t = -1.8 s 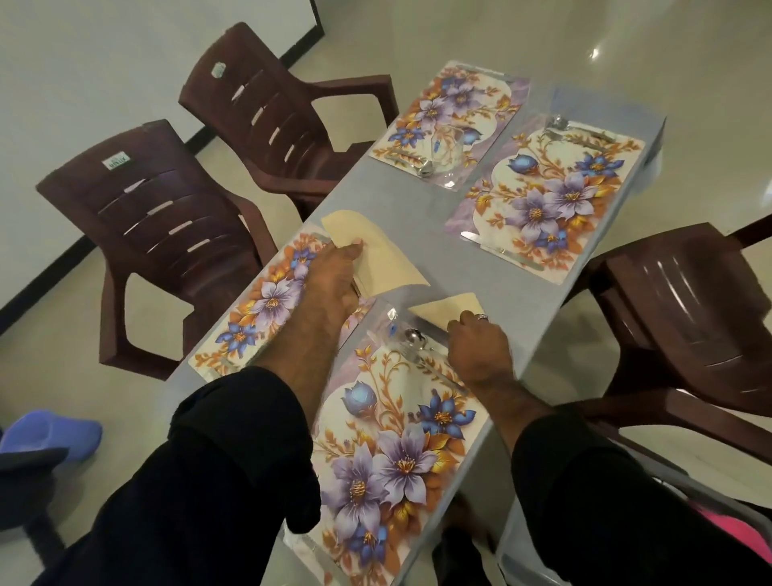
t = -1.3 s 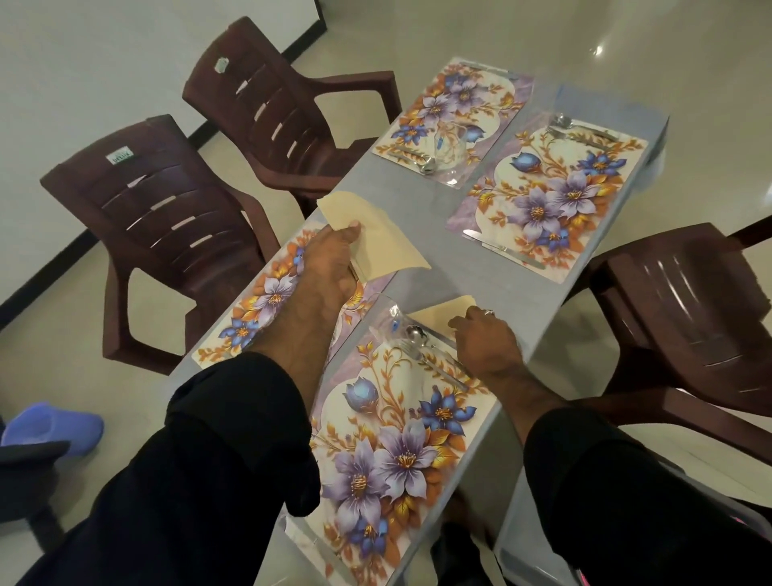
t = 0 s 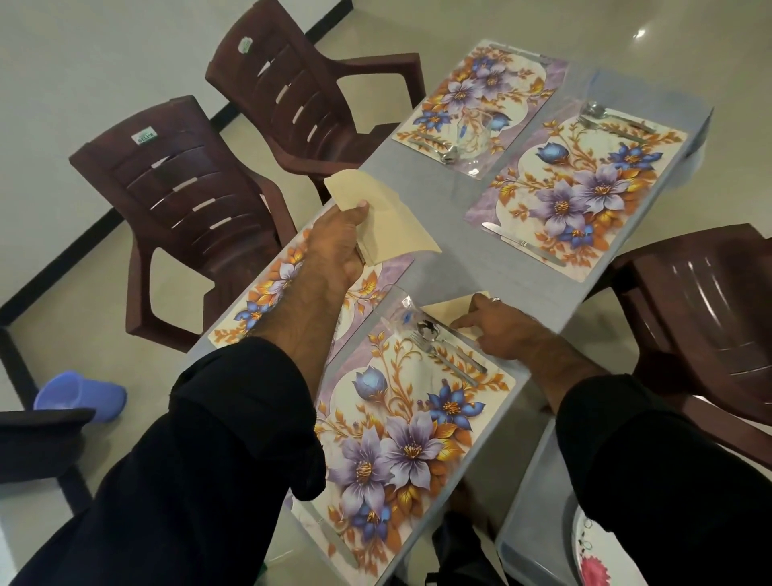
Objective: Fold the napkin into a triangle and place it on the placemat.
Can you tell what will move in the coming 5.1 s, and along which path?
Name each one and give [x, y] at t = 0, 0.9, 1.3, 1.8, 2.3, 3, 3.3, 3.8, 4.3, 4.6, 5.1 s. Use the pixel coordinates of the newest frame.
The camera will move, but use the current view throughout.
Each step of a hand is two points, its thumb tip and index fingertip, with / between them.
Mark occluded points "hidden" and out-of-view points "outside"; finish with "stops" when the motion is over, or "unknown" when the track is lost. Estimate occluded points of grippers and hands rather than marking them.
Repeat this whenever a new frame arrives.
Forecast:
beige paper napkin: [456, 311] [468, 324] stops
stack of beige paper napkins: [385, 220] [353, 244] [174, 412] outside outside outside outside outside outside outside outside
left hand: [369, 211]/[364, 209] [320, 239]/[332, 225] [120, 424]/[162, 391] outside outside outside outside outside outside outside outside
right hand: [471, 343]/[458, 322] [417, 202]/[395, 237] [201, 408]/[214, 386] outside outside outside outside outside outside outside outside

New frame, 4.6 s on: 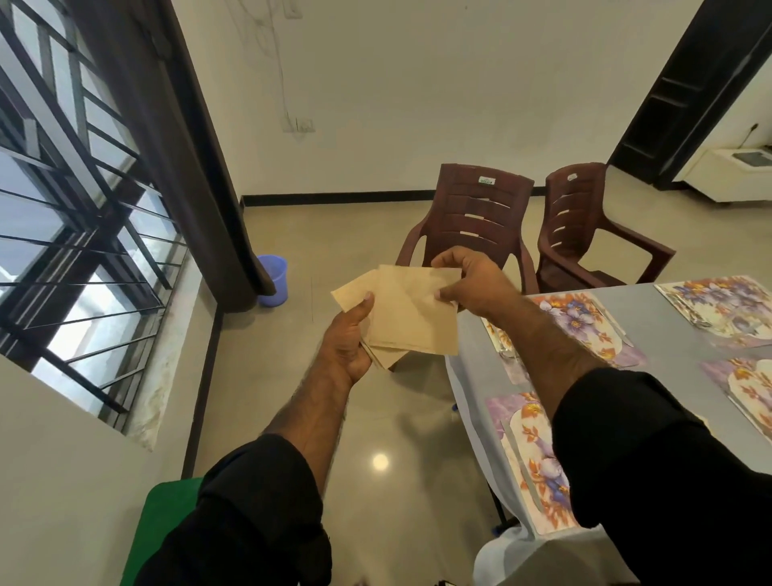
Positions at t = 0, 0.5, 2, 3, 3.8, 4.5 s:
beige paper napkin: [413, 311] [405, 323] [395, 325] [408, 336] [400, 332] [382, 313]
stack of beige paper napkins: [361, 297] [368, 298] [357, 295] [371, 300] [367, 302] [347, 288]
left hand: [375, 297]/[379, 296] [387, 310]/[383, 300] [381, 317]/[374, 306] [393, 324]/[389, 310] [391, 318]/[383, 311] [371, 299]/[356, 295]
right hand: [435, 297]/[433, 269] [400, 307]/[405, 293] [408, 307]/[397, 303] [403, 294]/[408, 285] [409, 319]/[421, 298] [400, 344]/[406, 320]

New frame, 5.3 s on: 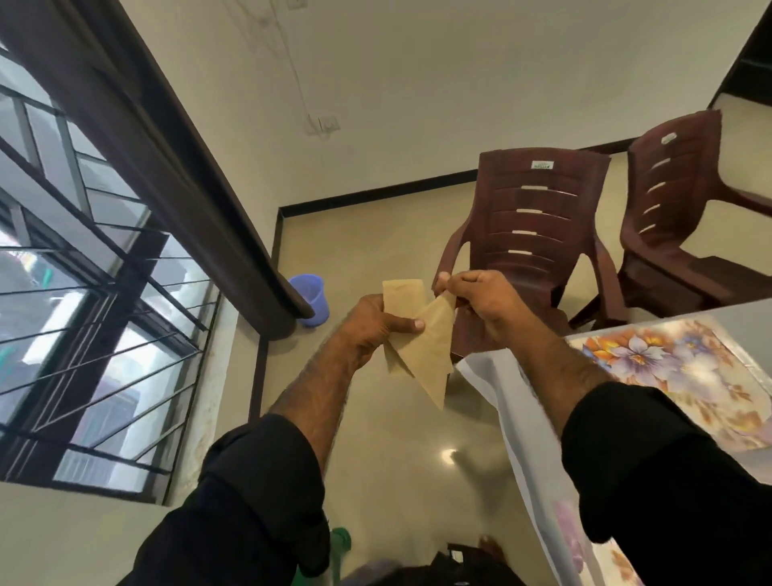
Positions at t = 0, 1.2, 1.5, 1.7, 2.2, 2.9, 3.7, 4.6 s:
beige paper napkin: [429, 346] [545, 349] [542, 394] [541, 415] [543, 424] [546, 422] hidden hidden
stack of beige paper napkins: [403, 304] [509, 347] [506, 352] [516, 345] [528, 343] [526, 343] [429, 236] [358, 140]
left hand: [424, 324]/[414, 305] [526, 339]/[528, 333] [520, 348]/[515, 336] [533, 339]/[523, 327] [540, 335]/[537, 322] [540, 335]/[536, 321] [421, 224]/[432, 225] [352, 131]/[360, 142]
right hand: [441, 277]/[438, 290] [554, 378]/[561, 381] [556, 421]/[564, 425] [561, 438]/[565, 441] [565, 463]/[566, 462] [575, 469]/[578, 473] [446, 242]/[451, 242] [369, 133]/[367, 129]

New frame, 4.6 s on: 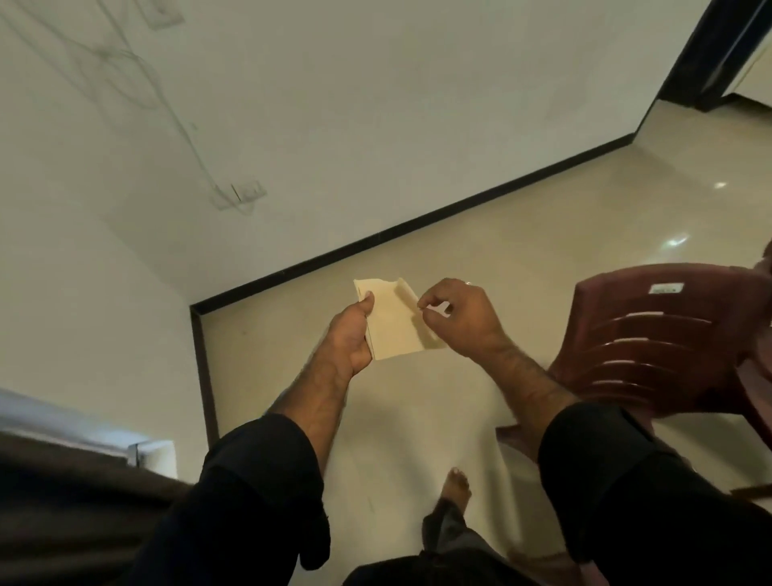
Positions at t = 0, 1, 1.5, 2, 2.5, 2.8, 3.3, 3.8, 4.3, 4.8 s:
stack of beige paper napkins: [396, 319] [501, 159] [600, 120] [689, 108] outside outside outside outside outside outside
left hand: [372, 296]/[385, 304] [493, 151]/[495, 155] [594, 114]/[595, 118] [683, 104]/[684, 110] outside outside outside outside outside outside
right hand: [426, 314]/[421, 308] [519, 155]/[521, 156] [621, 117]/[629, 120] [713, 104]/[715, 111] outside outside outside outside outside outside

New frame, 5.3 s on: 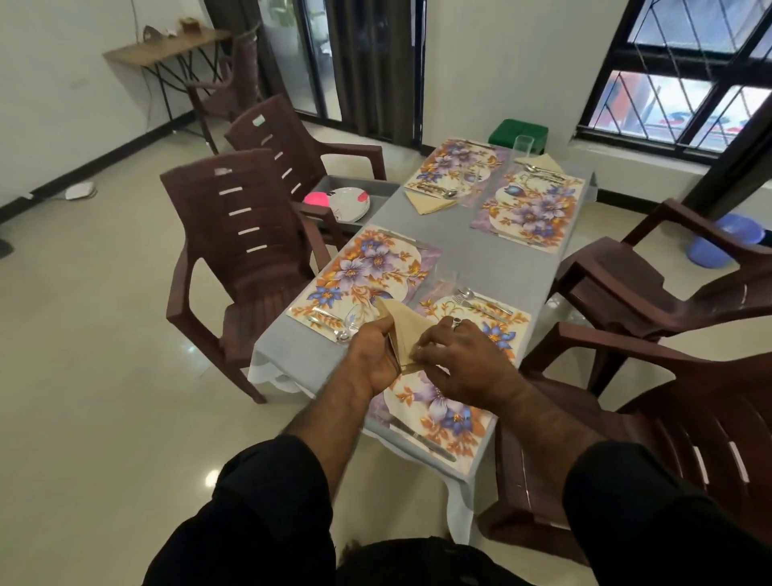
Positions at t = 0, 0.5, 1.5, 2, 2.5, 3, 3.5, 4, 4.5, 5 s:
beige paper napkin: [410, 329] [441, 327] [434, 337] [439, 347] [451, 353] [446, 363] [430, 336] [407, 304] [443, 269] [506, 231]
stack of beige paper napkins: [399, 354] [405, 299] [398, 296] hidden hidden hidden [396, 308] [369, 308] [402, 280] [461, 224]
left hand: [391, 316]/[418, 326] [418, 318]/[422, 313] [423, 319]/[415, 313] [430, 332]/[422, 314] [441, 340]/[434, 318] [434, 350]/[430, 330] [418, 337]/[415, 321] [376, 314]/[380, 307] [401, 272]/[409, 266] [461, 221]/[461, 219]
right hand: [422, 363]/[413, 355] [464, 320]/[467, 322] [444, 327]/[445, 322] [440, 326]/[440, 324] [434, 314]/[435, 310] [419, 295]/[420, 299] [434, 316]/[437, 321] [423, 307]/[418, 308] [458, 276]/[461, 276] [516, 232]/[520, 229]

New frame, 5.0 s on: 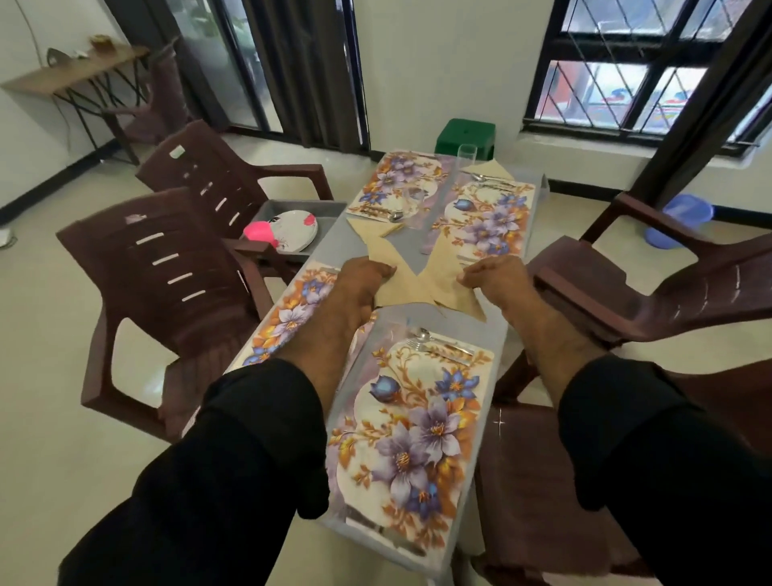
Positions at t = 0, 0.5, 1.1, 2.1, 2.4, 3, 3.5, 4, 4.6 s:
beige paper napkin: [449, 279] [423, 293] [431, 326] [432, 326] [415, 328] [441, 328] [447, 320] [453, 312] [453, 312]
stack of beige paper napkins: [397, 277] [397, 263] [390, 264] [378, 259] [369, 259] [391, 257] [389, 315] [88, 484] [38, 411]
left hand: [396, 274]/[396, 270] [392, 259]/[390, 257] [386, 259]/[383, 256] [371, 253]/[361, 252] [361, 255]/[355, 252] [386, 252]/[382, 247] [369, 316]/[375, 307] [49, 498]/[64, 472] outside/[8, 406]
right hand: [460, 280]/[464, 275] [460, 287]/[459, 289] [449, 336]/[449, 333] [464, 330]/[455, 322] [441, 324]/[430, 324] [468, 303]/[453, 300] [416, 292]/[411, 298] [110, 444]/[128, 441] [75, 392]/[80, 397]

